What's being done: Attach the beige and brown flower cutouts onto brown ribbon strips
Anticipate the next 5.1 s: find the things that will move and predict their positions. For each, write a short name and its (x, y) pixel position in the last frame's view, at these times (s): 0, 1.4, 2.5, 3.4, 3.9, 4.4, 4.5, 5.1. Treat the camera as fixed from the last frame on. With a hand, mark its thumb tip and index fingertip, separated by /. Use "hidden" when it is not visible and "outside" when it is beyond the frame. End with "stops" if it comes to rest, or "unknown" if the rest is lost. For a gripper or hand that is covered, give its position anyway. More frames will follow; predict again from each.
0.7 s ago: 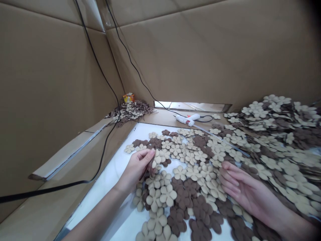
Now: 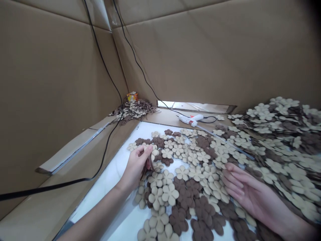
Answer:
beige flower with brown ribbon attached: (148, 161) (134, 124) hidden hidden hidden hidden hidden hidden
beige flower cutout: hidden hidden (177, 185) (170, 186) stops
left hand: (153, 147)/(151, 158) (135, 116)/(135, 116) (196, 175)/(193, 169) (187, 162)/(183, 166) (182, 159)/(177, 176) (187, 168)/(180, 172) (187, 170)/(177, 172) (181, 158)/(178, 175)
right hand: (232, 173)/(228, 171) (231, 176)/(229, 179) (218, 164)/(211, 160) (219, 168)/(208, 160) (214, 170)/(209, 168) (216, 177)/(209, 176) (216, 178)/(209, 178) (217, 180)/(209, 180)

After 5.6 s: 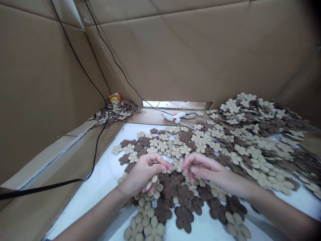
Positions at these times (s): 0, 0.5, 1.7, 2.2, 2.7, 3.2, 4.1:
beige flower cutout: (151, 181) (151, 181) (162, 210) (150, 174) (146, 159) (144, 140) (139, 138)
left hand: (168, 163)/(165, 169) (167, 163)/(165, 171) (175, 179)/(172, 203) (155, 155)/(160, 160) (145, 154)/(148, 147) (141, 144)/(143, 137) (141, 140)/(140, 132)
right hand: (191, 168)/(184, 169) (191, 168)/(183, 171) (175, 182)/(176, 184) outside unknown

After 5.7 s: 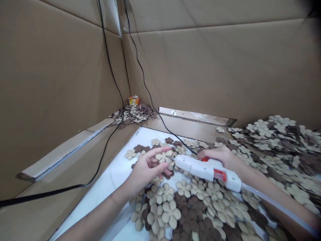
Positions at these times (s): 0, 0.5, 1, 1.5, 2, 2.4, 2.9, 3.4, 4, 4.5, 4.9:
beige flower cutout: (164, 157) (165, 158) (164, 158) (164, 158) (164, 159) (148, 145) (152, 146) (154, 149) (160, 156) (164, 159) (170, 167)
white hot glue gun: (208, 170) (209, 172) (210, 173) (209, 174) (205, 163) (203, 152) (178, 127) (180, 128) (184, 128) stops
left hand: (170, 164)/(169, 149) (170, 165)/(169, 149) (170, 165)/(169, 150) (170, 165)/(169, 149) (169, 164)/(166, 149) (156, 148)/(148, 137) (158, 150)/(152, 138) (159, 153)/(155, 140) (168, 163)/(163, 146) (173, 167)/(163, 145) (179, 177)/(172, 157)
right hand: (203, 168)/(201, 165) (202, 168)/(202, 166) (202, 169)/(203, 167) (204, 168)/(204, 167) (208, 171)/(210, 171) (213, 150)/(205, 144) (182, 130)/(182, 126) (182, 130)/(183, 126) (256, 177)/(250, 171) (294, 176)/(286, 170) outside

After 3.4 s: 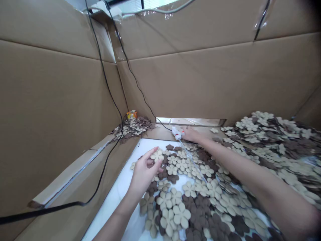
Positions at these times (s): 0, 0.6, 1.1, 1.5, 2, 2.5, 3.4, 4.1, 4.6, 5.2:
beige flower cutout: (157, 156) (164, 161) (168, 164) (175, 170) (176, 173) (179, 173) (178, 172) (181, 173) (171, 167) (182, 175)
brown ribbon strip: hidden hidden hidden hidden hidden (314, 159) (186, 186) (180, 190) (184, 172) (189, 165)
left hand: (163, 159)/(157, 148) (172, 166)/(165, 152) (177, 170)/(165, 151) (184, 177)/(175, 161) (185, 180)/(177, 163) (188, 179)/(179, 163) (182, 178)/(178, 162) (185, 180)/(184, 164) (174, 173)/(175, 160) (184, 182)/(186, 169)
right hand: (181, 135)/(180, 131) (251, 168)/(246, 163) (281, 161)/(276, 157) outside outside (319, 146)/(316, 150) (194, 157)/(191, 145) (190, 180)/(188, 184) (193, 166)/(189, 168) (191, 169)/(187, 174)

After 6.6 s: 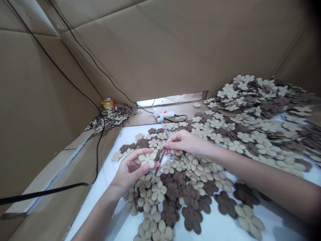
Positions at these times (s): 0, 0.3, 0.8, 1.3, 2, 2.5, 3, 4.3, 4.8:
beige flower cutout: (147, 159) (146, 155) (142, 153) (146, 151) (152, 154) (152, 154) (153, 150) hidden hidden
brown ribbon strip: (160, 159) (161, 155) (159, 155) (158, 160) (157, 164) (155, 167) (151, 159) (153, 174) (154, 177)
left hand: (151, 165)/(152, 151) (147, 162)/(149, 148) (144, 159)/(147, 146) (149, 156)/(149, 143) (155, 157)/(154, 147) (156, 159)/(155, 145) (158, 161)/(155, 144) (112, 147)/(111, 147) (112, 146)/(111, 145)
right hand: (163, 146)/(166, 153) (165, 145)/(168, 149) (164, 147)/(169, 151) (162, 151)/(168, 156) (158, 156)/(164, 161) (158, 158)/(159, 163) (157, 158)/(161, 164) (158, 163)/(163, 168) (158, 165)/(163, 170)

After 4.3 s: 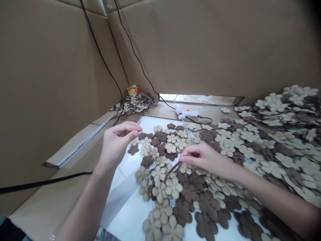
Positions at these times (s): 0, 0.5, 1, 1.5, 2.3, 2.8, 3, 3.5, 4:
brown ribbon strip: (173, 169) (174, 171) (180, 152) (187, 157) (185, 156) (176, 169) (175, 171) (176, 175) (174, 173)
left hand: (141, 131)/(140, 131) (141, 130)/(139, 129) (157, 138)/(179, 136) (164, 146)/(188, 144) (160, 141)/(179, 136) (171, 151)/(187, 144) (175, 156)/(188, 144) (179, 160)/(188, 169) (175, 153)/(192, 158)
right hand: (182, 160)/(184, 166) (181, 162)/(184, 168) (189, 146)/(184, 146) (197, 151)/(192, 150) (194, 146)/(195, 150) (184, 164)/(184, 164) (181, 166)/(180, 166) stops

